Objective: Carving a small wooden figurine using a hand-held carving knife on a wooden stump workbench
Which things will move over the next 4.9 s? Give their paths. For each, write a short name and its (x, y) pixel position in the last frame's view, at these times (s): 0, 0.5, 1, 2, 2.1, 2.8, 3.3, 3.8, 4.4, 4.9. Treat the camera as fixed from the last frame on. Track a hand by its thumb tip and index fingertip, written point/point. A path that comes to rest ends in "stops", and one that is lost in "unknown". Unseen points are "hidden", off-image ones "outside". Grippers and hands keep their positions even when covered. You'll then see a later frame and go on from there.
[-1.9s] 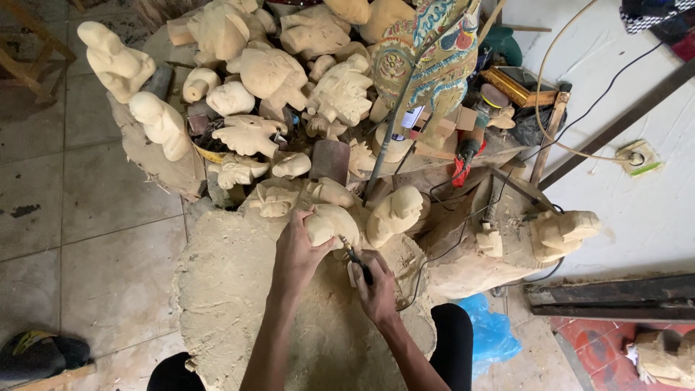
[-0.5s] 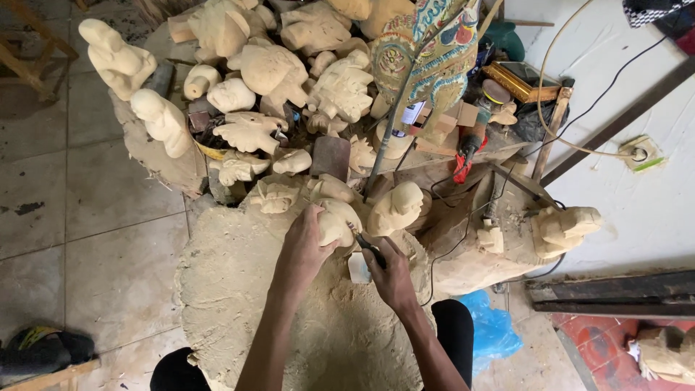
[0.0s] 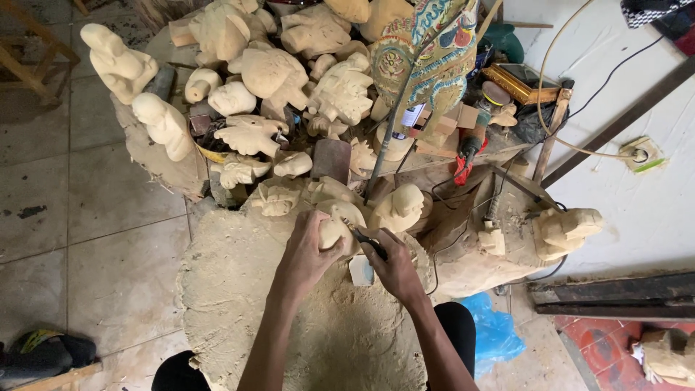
black corded rotary carving tool: (370, 242) (373, 240) (378, 242) (371, 248) (369, 246) (369, 253) (368, 254) (365, 254) stops
left hand: (345, 244)/(327, 220) (336, 252)/(333, 228) (346, 244)/(337, 224) (339, 247)/(343, 214) (336, 247)/(340, 222) (331, 240)/(325, 216) (324, 238)/(317, 218) (330, 242)/(325, 222) stops
right hand: (362, 247)/(359, 235) (368, 241)/(363, 232) (374, 244)/(372, 238) (370, 250)/(366, 249) (366, 252)/(362, 249) (366, 257)/(361, 251) (365, 258)/(361, 248) (362, 258)/(357, 250) (363, 260)/(359, 251) (360, 261)/(354, 257)

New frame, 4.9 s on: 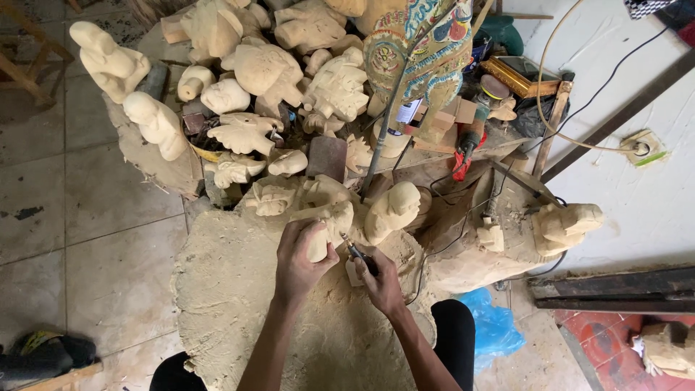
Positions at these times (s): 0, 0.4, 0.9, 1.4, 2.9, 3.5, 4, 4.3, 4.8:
rounded pale wooden figurine: (327, 226) (326, 226) (327, 226) (327, 226) (326, 226) (325, 226) (324, 234) (325, 246) (323, 244)
black corded rotary carving tool: (359, 255) (360, 254) (361, 257) (360, 258) (384, 241) (382, 243) (382, 233) (377, 233) (374, 234)
left hand: (330, 244)/(324, 223) (328, 244)/(323, 223) (329, 244)/(324, 224) (328, 244)/(324, 223) (326, 242)/(319, 221) (324, 242)/(317, 219) (317, 236)/(308, 214) (327, 242)/(321, 223) (323, 234)/(315, 214)
right hand: (356, 259)/(350, 256) (357, 258)/(352, 250) (356, 262)/(352, 253) (357, 265)/(353, 261) (371, 246)/(371, 234) (368, 259)/(382, 233) (378, 263)/(389, 219) (372, 267)/(382, 211) (381, 268)/(381, 215)

